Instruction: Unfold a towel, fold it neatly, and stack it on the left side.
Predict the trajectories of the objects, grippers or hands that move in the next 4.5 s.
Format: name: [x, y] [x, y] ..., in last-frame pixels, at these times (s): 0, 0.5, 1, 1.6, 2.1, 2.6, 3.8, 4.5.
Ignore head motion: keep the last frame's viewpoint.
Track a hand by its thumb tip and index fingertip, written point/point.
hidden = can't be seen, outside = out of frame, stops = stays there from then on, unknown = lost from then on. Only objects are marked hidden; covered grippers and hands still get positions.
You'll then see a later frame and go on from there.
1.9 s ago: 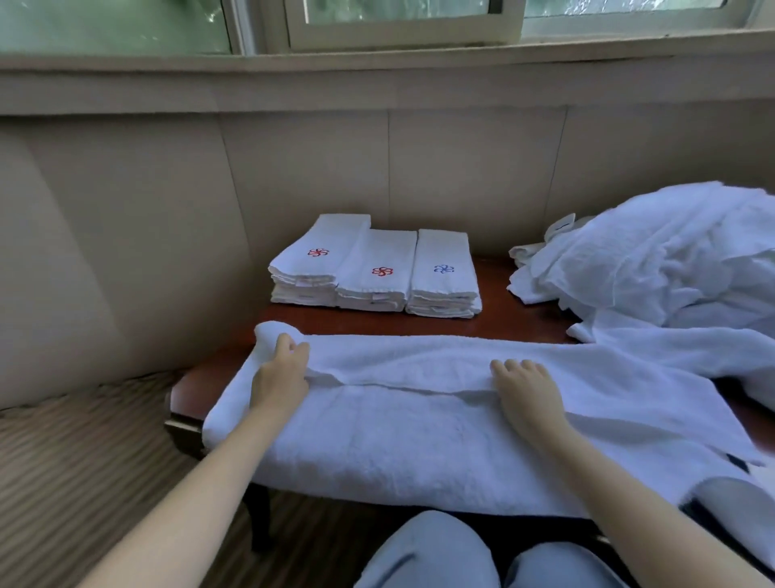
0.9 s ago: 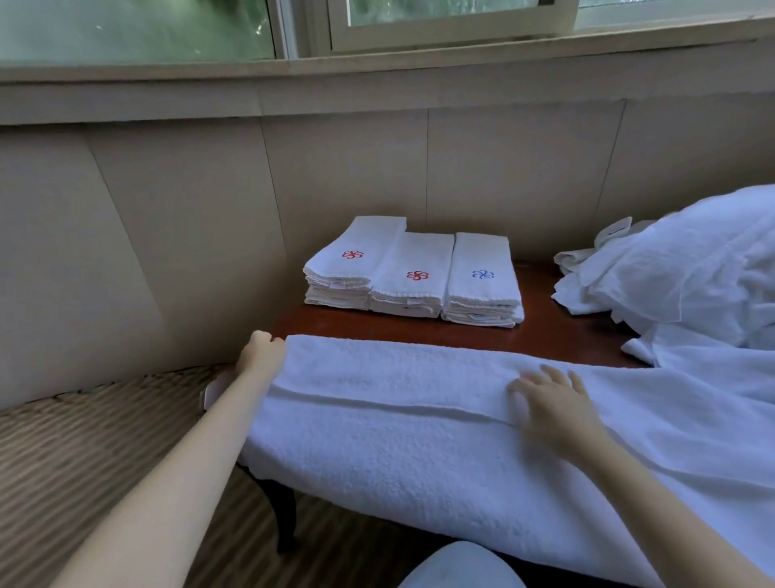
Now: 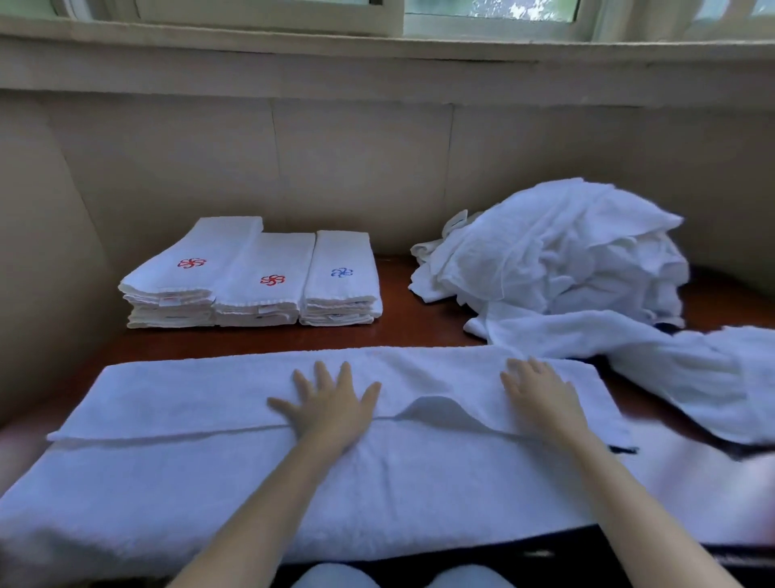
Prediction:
white towel with dark purple flower emblem: [351, 449] [350, 434] [363, 423] [382, 443] [385, 441] [370, 441] [372, 379] [400, 390]
left hand: [374, 383]/[345, 366] [369, 378]/[349, 353] [364, 383]/[348, 358] [410, 381]/[388, 354] [430, 395]/[397, 359] [255, 371]/[240, 348] [118, 356]/[127, 366] [341, 360]/[332, 349]
right hand: [505, 372]/[508, 368] [585, 450]/[613, 405] [669, 389]/[651, 374] [611, 369]/[609, 365] [509, 353]/[509, 338] [479, 370]/[480, 353] [357, 340]/[367, 346] [472, 371]/[471, 367]

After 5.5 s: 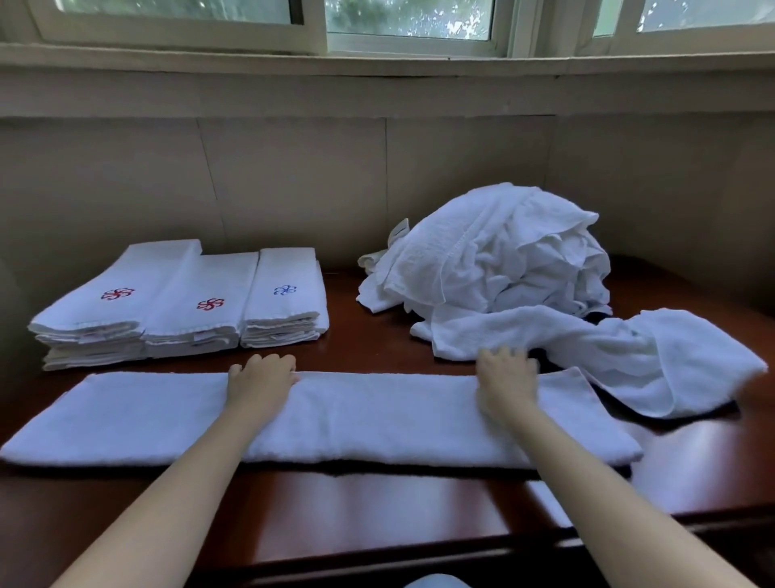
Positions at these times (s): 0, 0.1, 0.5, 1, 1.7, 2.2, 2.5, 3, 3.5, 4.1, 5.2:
white towel with dark purple flower emblem: [339, 418] [341, 419] [331, 420] [330, 423] [343, 422] [330, 421] [330, 420] [336, 417] [351, 408] [399, 401] [460, 399]
left hand: [294, 364]/[288, 370] [291, 368]/[286, 370] [155, 383]/[157, 389] [139, 368]/[138, 351] [241, 382]/[219, 375] [410, 381]/[408, 380] [404, 362]/[400, 369] [358, 367]/[359, 373] [94, 418]/[78, 435] [315, 367]/[329, 355] [380, 392]/[337, 386]
right hand: [491, 373]/[484, 360] [401, 380]/[399, 374] [254, 380]/[254, 372] [252, 369]/[268, 358] [445, 385]/[445, 379] [468, 382]/[477, 384] [461, 369]/[469, 368] [390, 383]/[406, 379] [338, 399]/[368, 369] [421, 363]/[422, 364] [581, 375]/[588, 370]

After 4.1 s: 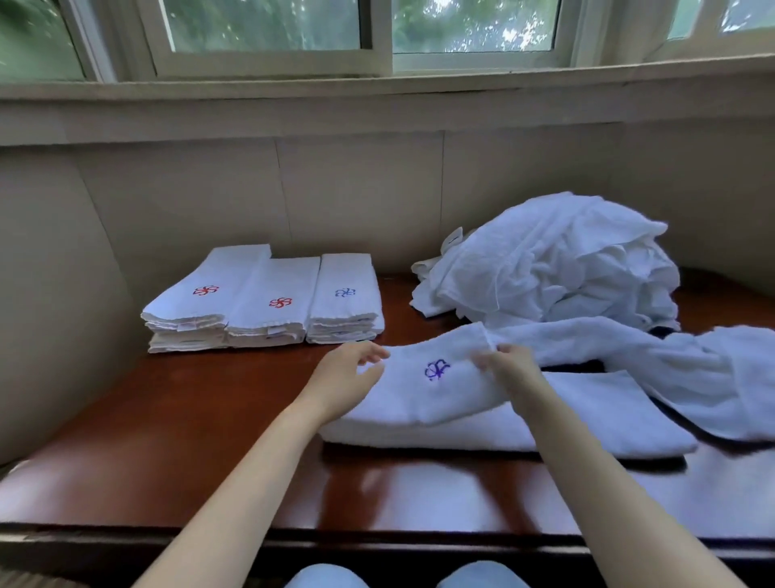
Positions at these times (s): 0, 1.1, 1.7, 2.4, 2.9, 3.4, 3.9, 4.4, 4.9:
white towel with dark purple flower emblem: [454, 400] [513, 405] [445, 394] [444, 432] [339, 354] [281, 280] [288, 281] [284, 279] [280, 279]
left hand: [379, 363]/[390, 353] [435, 392]/[392, 384] [422, 396]/[395, 373] [399, 401]/[383, 360] [293, 315]/[303, 274] [258, 297]/[241, 298] [257, 287]/[252, 272] [263, 317]/[255, 300] [266, 301]/[248, 310]
right hand: [476, 367]/[477, 367] [643, 390]/[651, 385] [543, 401]/[525, 367] [449, 371]/[448, 358] [360, 297]/[362, 265] [306, 277]/[315, 290] [305, 264]/[303, 247] [309, 273]/[311, 273] [290, 266]/[300, 261]

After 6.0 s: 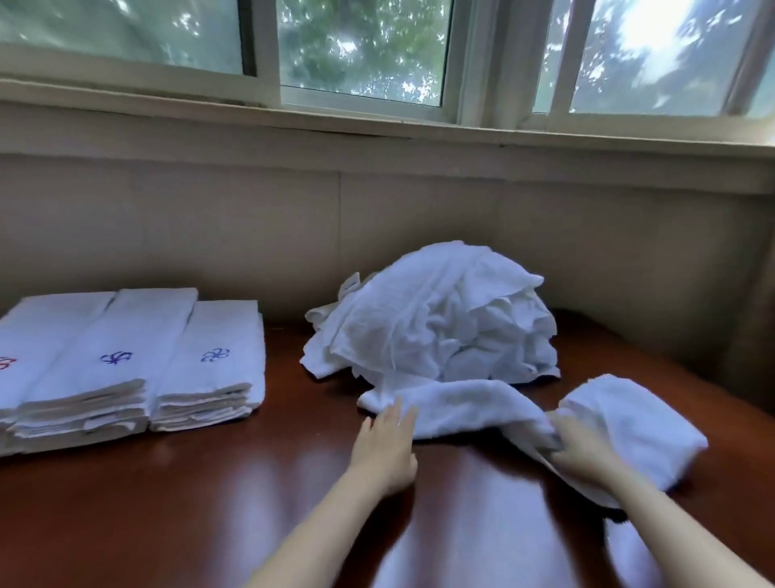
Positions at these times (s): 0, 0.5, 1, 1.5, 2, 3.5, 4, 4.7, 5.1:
white towel with light purple flower emblem: [539, 424] [486, 474] [298, 511] outside [66, 480] outside outside [232, 555] [221, 524]
left hand: [406, 447]/[410, 398] [360, 473]/[370, 464] [248, 545]/[266, 496] [159, 509]/[153, 528] outside [123, 585]/outside outside outside outside/[0, 479]
right hand: [550, 445]/[543, 435] [482, 511]/[471, 444] [362, 526]/[339, 529] [348, 524]/[362, 516] [413, 344]/[400, 368] [423, 527]/[423, 506] [364, 447]/[376, 437] [342, 415]/[336, 402] [379, 402]/[376, 394]

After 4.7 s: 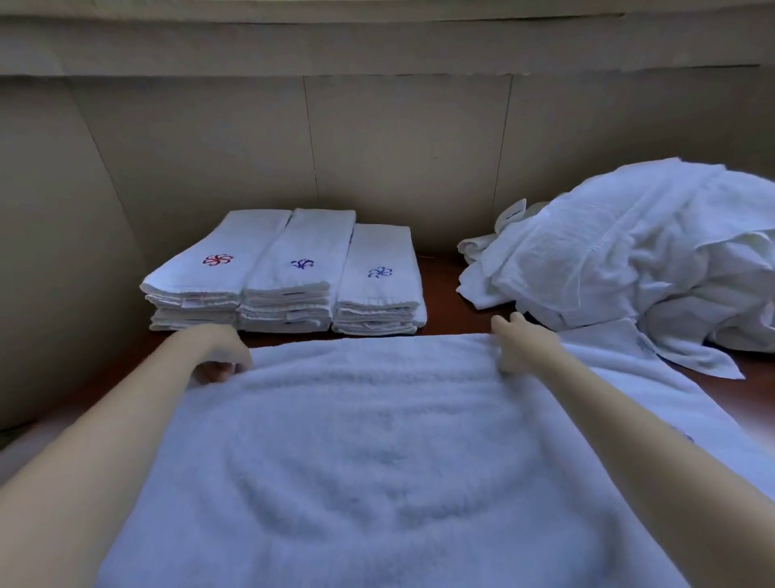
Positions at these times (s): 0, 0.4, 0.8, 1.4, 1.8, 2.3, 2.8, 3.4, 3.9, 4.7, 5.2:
white towel with light purple flower emblem: [418, 455] [419, 419] [420, 455] [400, 473] [396, 490] [431, 471] [429, 473] [382, 478] [376, 473] [424, 448] [417, 492]
left hand: [232, 372]/[232, 369] [228, 354]/[234, 347] [198, 404]/[186, 369] [131, 413]/[155, 378] [372, 386]/[362, 367] [586, 423]/[615, 388] [676, 501]/[674, 445] [558, 469]/[527, 393] [549, 477]/[519, 401] [177, 371]/[169, 365] outside/[209, 541]
right hand: [509, 349]/[501, 336] [563, 341]/[561, 332] [581, 430]/[546, 395] [506, 428]/[518, 437] [655, 409]/[639, 400] [683, 436]/[662, 421] [709, 417]/[701, 385] [593, 416]/[592, 390] [616, 399]/[614, 379] [456, 378]/[461, 360] outside/[329, 516]

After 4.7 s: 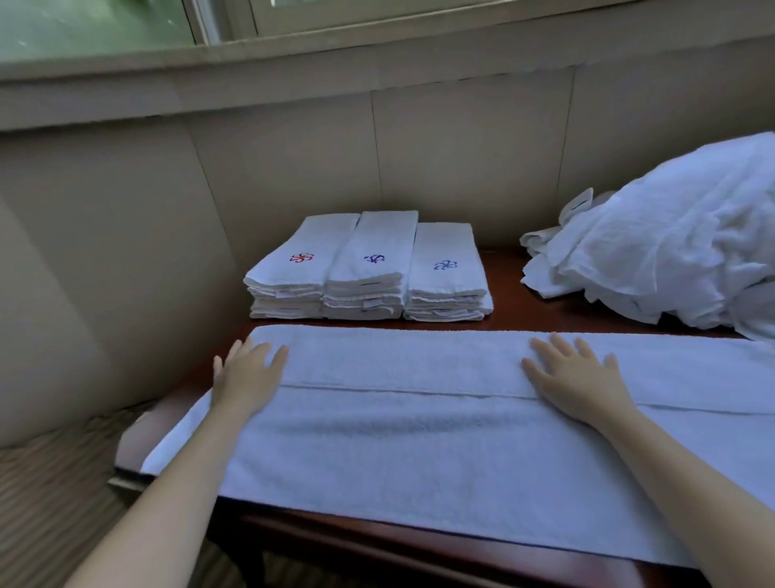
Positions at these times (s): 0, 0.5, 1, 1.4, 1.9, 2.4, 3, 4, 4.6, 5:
white towel with light purple flower emblem: [496, 424] [499, 447] [509, 411] [480, 368] [473, 379] [505, 414] [507, 410] [536, 419] [490, 415] [512, 414]
left hand: [279, 348]/[270, 345] [310, 520]/[321, 476] [165, 412]/[191, 406] [240, 336]/[234, 356] [458, 350]/[448, 341] [503, 389]/[500, 356] [526, 391]/[516, 358] [375, 351]/[380, 337] [339, 362]/[326, 365] [347, 347]/[338, 329]
right hand: [527, 360]/[531, 344] [444, 551]/[418, 465] [531, 399]/[523, 399] [519, 327]/[518, 341] [600, 364]/[600, 357] outside [706, 398]/[696, 375] [499, 382]/[501, 367] [444, 378]/[443, 357] [405, 386]/[418, 352]

